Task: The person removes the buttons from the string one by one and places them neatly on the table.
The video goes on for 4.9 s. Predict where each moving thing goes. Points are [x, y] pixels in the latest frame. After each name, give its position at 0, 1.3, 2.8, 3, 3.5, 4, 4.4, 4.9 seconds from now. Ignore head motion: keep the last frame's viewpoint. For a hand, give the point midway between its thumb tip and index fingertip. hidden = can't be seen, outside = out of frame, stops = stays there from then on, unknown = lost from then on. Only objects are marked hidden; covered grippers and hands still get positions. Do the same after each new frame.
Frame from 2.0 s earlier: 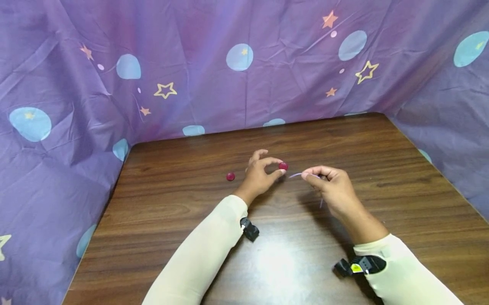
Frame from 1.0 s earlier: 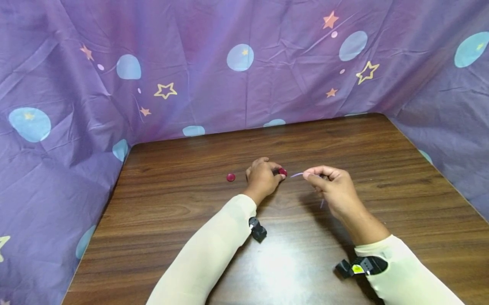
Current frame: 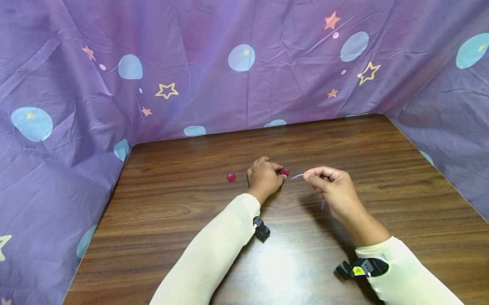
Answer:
purple string with buttons: [311, 176] [310, 184] [305, 184] [303, 185] [303, 186] [300, 190] [299, 187] [297, 191]
left hand: [290, 171] [288, 168] [283, 198] stops
right hand: [311, 175] [305, 181] [301, 181] [300, 181] [297, 183] [295, 187] [295, 186] [292, 189]

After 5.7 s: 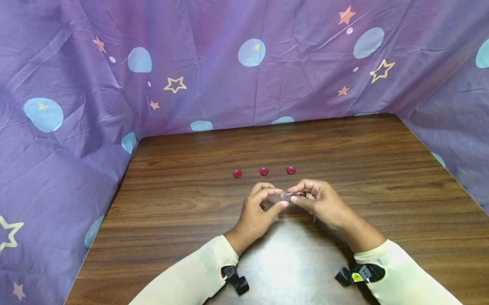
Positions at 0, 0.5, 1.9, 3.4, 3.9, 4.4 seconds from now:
translucent gray button: [285, 196] [285, 196] [283, 197] [249, 184] [237, 182] [237, 183]
left hand: [291, 197] [290, 197] [288, 199] [256, 187] [244, 183] [244, 184]

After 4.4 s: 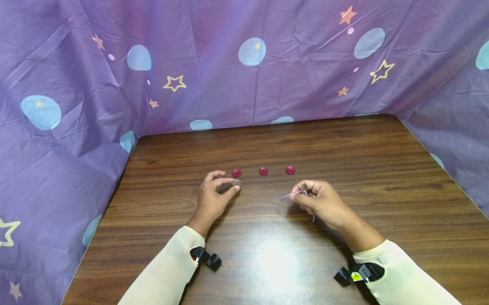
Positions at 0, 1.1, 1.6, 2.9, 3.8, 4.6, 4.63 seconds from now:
right hand: [298, 196] [298, 196] [298, 196] [298, 195] [295, 189] [301, 186] [301, 186]

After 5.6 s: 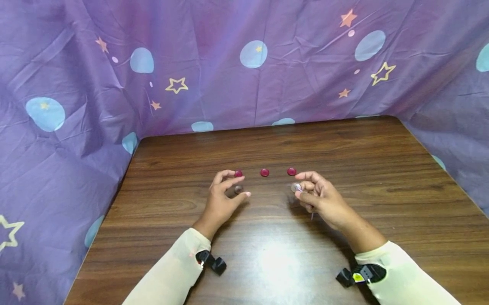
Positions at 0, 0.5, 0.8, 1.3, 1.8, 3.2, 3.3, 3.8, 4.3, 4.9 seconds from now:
translucent gray button: [296, 187] [293, 187] [291, 188] [292, 187] [292, 187] [290, 187] [290, 187] [289, 188] [288, 188] [285, 186]
left hand: [254, 185] [268, 188] [276, 188] [286, 185] [293, 188] [295, 189] [295, 189] [297, 190] [295, 189] [291, 187]

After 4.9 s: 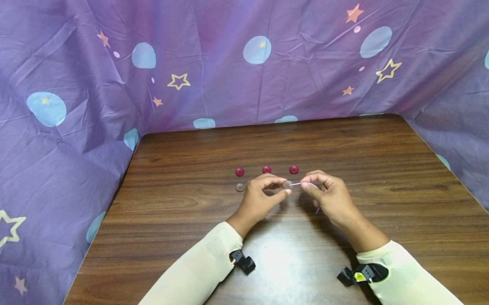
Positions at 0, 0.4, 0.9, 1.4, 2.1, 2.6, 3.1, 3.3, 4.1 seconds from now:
translucent gray button: [287, 184] [281, 181] [274, 180] [264, 178] [263, 180] [265, 181] [265, 182] stops
left hand: [294, 186] [288, 183] [280, 181] [271, 178] [271, 181] [272, 182] [272, 183] [274, 184] [276, 184]

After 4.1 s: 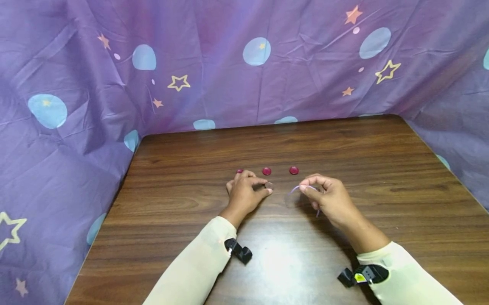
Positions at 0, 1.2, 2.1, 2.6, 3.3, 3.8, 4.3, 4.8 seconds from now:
left hand: [276, 185] [276, 185] [276, 185] [274, 184] [271, 178] [270, 178] [270, 177] [275, 176]

